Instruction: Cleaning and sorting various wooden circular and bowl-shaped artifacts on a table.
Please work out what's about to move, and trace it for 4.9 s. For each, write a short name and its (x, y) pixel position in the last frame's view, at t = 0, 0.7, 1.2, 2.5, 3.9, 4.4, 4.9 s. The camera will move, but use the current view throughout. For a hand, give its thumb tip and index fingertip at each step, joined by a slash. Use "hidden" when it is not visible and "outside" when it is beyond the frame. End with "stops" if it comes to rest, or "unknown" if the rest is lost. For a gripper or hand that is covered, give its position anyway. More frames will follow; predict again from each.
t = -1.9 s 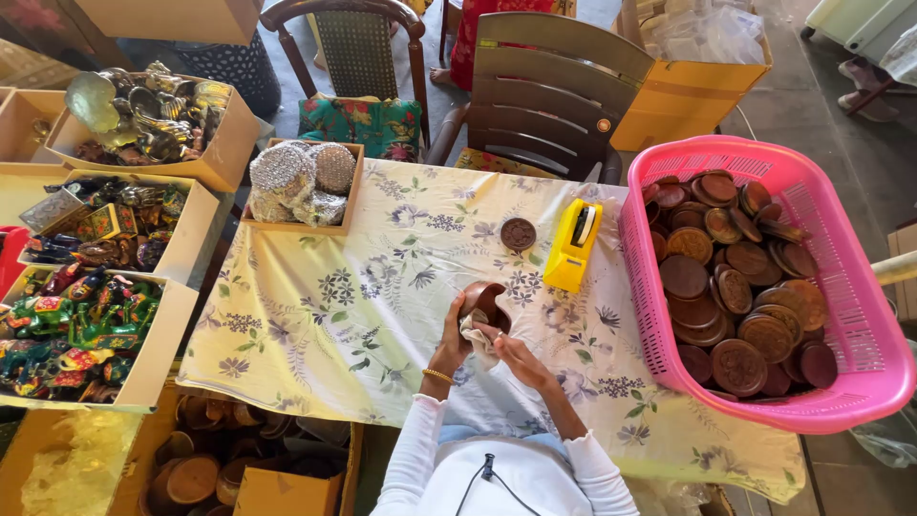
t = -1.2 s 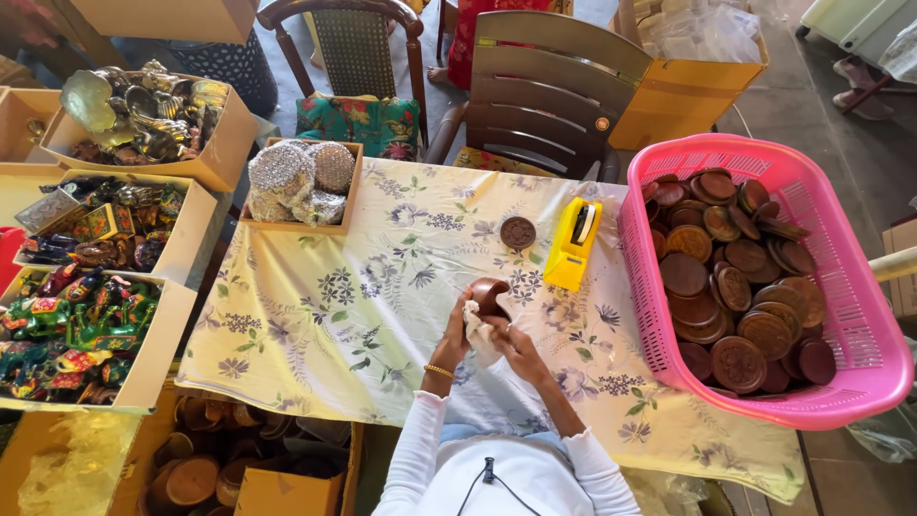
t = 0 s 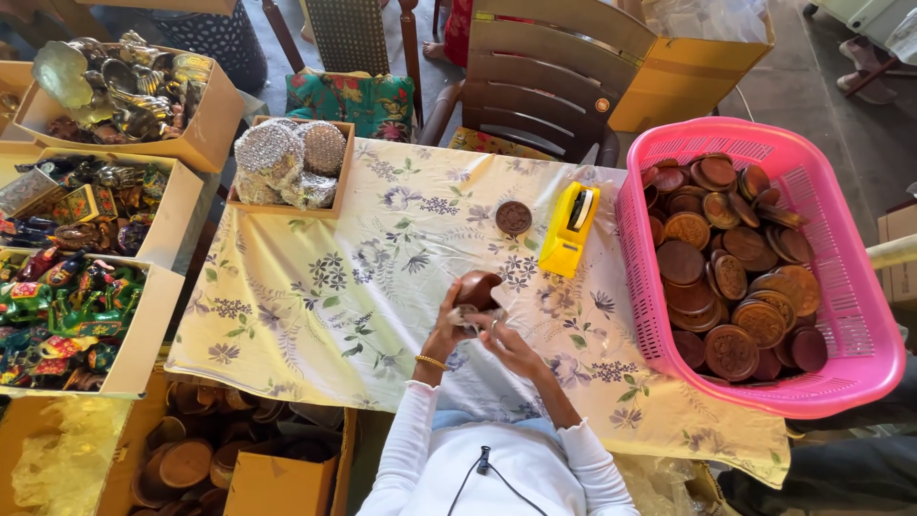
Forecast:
white wiping cloth: (477, 318) (497, 309) (504, 304) (484, 321) (486, 323) (486, 315) (487, 309)
right hand: (481, 335)/(469, 319) (481, 340)/(487, 317) (506, 314)/(513, 302) (491, 330)/(489, 318) (473, 338)/(494, 342) (485, 331)/(483, 324) (493, 328)/(493, 320)

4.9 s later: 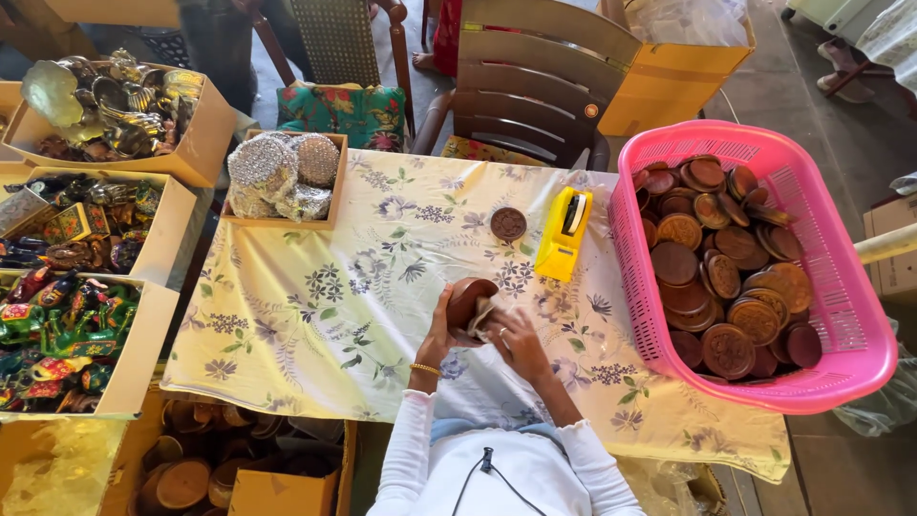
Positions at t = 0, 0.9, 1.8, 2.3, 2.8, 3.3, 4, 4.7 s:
white wiping cloth: (483, 315) (482, 313) (475, 313) (482, 329) (482, 320) (473, 324) (468, 328) (472, 321)
left hand: (445, 286)/(477, 294) (445, 288)/(482, 288) (441, 288)/(473, 287) (466, 295)/(484, 292) (437, 288)/(461, 289) (450, 293)/(479, 294) (450, 298)/(478, 304) (459, 296)/(488, 308)
right hand: (490, 334)/(489, 326) (490, 326)/(498, 317) (483, 336)/(481, 319) (480, 332)/(490, 313) (497, 333)/(495, 322) (477, 337)/(480, 334) (471, 352)/(466, 334) (474, 341)/(468, 325)

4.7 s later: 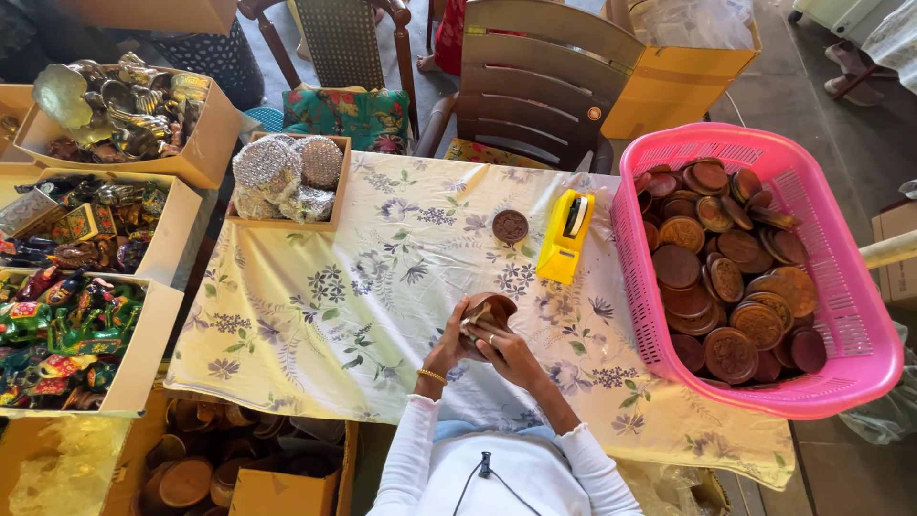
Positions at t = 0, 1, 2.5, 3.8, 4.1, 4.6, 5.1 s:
brown wooden bowl-shaped holder: (487, 318) (476, 313) (471, 300) (463, 310) (468, 319) (496, 329) (496, 338)
white wiping cloth: (476, 322) (480, 324) (478, 318) (510, 318) (476, 327) (508, 304) (512, 310)
left hand: (463, 298)/(492, 310) (451, 296)/(482, 300) (436, 297)/(467, 289) (460, 303)/(445, 288) (460, 307)/(450, 292) (498, 318)/(490, 290) (498, 324)/(492, 299)
right hand: (477, 343)/(471, 327) (467, 364)/(481, 336) (482, 346)/(478, 312) (519, 333)/(516, 303) (488, 349)/(486, 315) (516, 303)/(505, 302) (509, 319)/(514, 315)

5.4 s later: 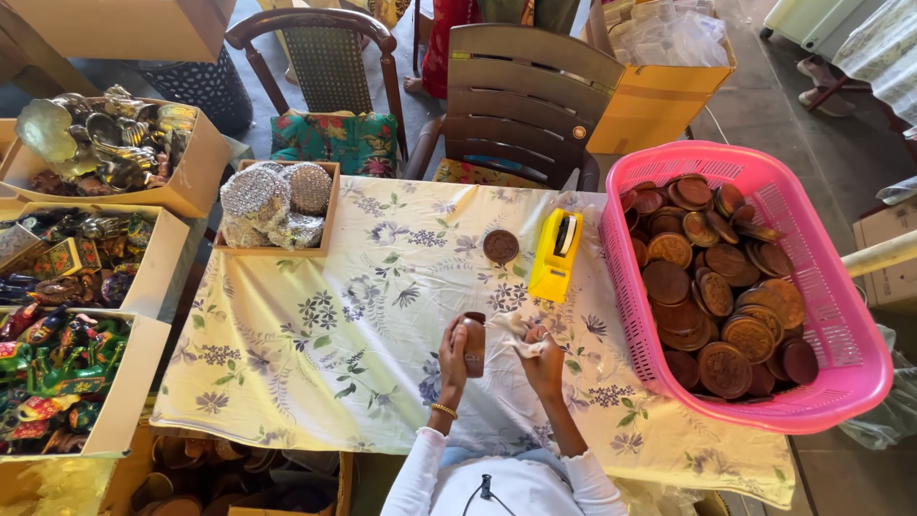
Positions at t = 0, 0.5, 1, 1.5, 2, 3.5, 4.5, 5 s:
brown wooden bowl-shaped holder: (471, 344) (479, 343) (477, 336) (464, 326) (476, 336) (461, 328) (453, 331) (469, 325)
white wiping cloth: (517, 334) (490, 327) (489, 330) (474, 360) (483, 334) (466, 349) (461, 372) (469, 353)
left hand: (460, 327)/(461, 316) (465, 325)/(470, 310) (474, 329)/(465, 307) (435, 311)/(453, 309) (468, 326)/(465, 303) (438, 324)/(460, 314) (432, 313)/(458, 312) (450, 312)/(470, 315)
right hand: (516, 341)/(528, 342) (506, 340)/(489, 333) (496, 336)/(492, 327) (469, 367)/(472, 353) (489, 334)/(480, 330) (470, 353)/(473, 347) (473, 378)/(469, 363) (467, 365)/(468, 352)

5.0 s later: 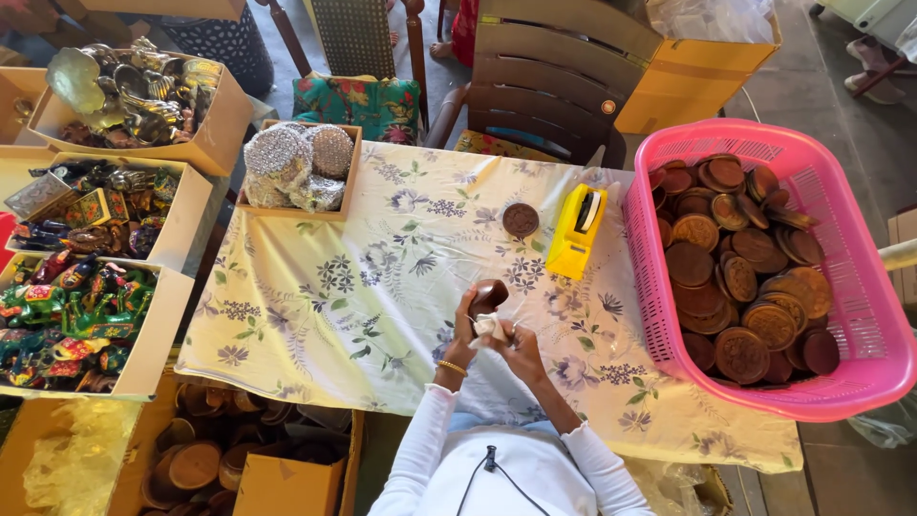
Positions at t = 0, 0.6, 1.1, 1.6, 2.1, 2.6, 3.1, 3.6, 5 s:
brown wooden bowl-shaped holder: (487, 301) (482, 317) (498, 321) (499, 324) (497, 324) (505, 337) (501, 335) (494, 316) (492, 305)
white wiping cloth: (487, 328) (526, 309) (494, 312) (492, 321) (487, 332) (513, 320) (511, 323) (495, 325) (493, 321)
left hand: (470, 287)/(489, 291) (460, 290)/(490, 291) (477, 296)/(500, 298) (483, 299)/(503, 301) (480, 299)/(501, 299) (495, 304)/(516, 306) (492, 301)/(513, 305) (478, 293)/(495, 286) (463, 298)/(482, 288)
right hand: (484, 339)/(486, 327) (522, 317)/(538, 298) (493, 339)/(494, 317) (493, 344)/(499, 336) (501, 342)/(490, 334) (523, 329)/(520, 318) (516, 327)/(513, 312) (496, 323)/(488, 321) (484, 344)/(485, 327)

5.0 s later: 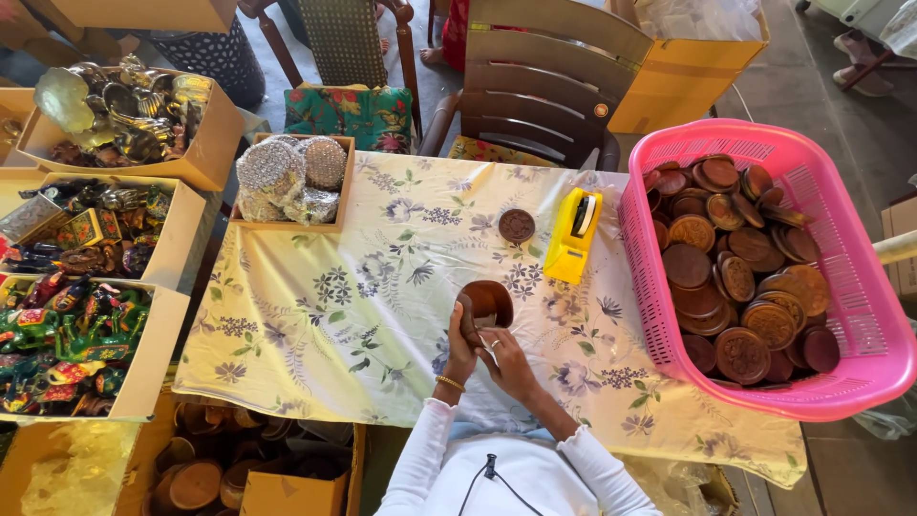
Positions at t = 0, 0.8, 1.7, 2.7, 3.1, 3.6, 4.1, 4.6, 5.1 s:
brown wooden bowl-shaped holder: (484, 310) (487, 329) (492, 308) (489, 328) (486, 321) (482, 319) (490, 317) (501, 328) (484, 319)
white wiping cloth: (486, 327) (499, 336) (478, 306) (484, 309) (482, 310) (479, 309) (494, 302) (512, 308) (496, 297)
left hand: (456, 304)/(474, 293) (482, 308)/(477, 288) (483, 326)/(478, 320) (496, 349)/(497, 339) (497, 337)/(493, 332) (494, 334)/(495, 322) (497, 337)/(491, 337) (510, 347)/(501, 336) (483, 306)/(509, 308)
right hand: (477, 350)/(478, 333) (488, 341)/(492, 339) (468, 335)/(468, 318) (503, 297)/(499, 302) (478, 313)/(476, 305) (472, 320)/(470, 308) (497, 303)/(496, 289) (504, 297)/(502, 302) (495, 306)/(496, 290)

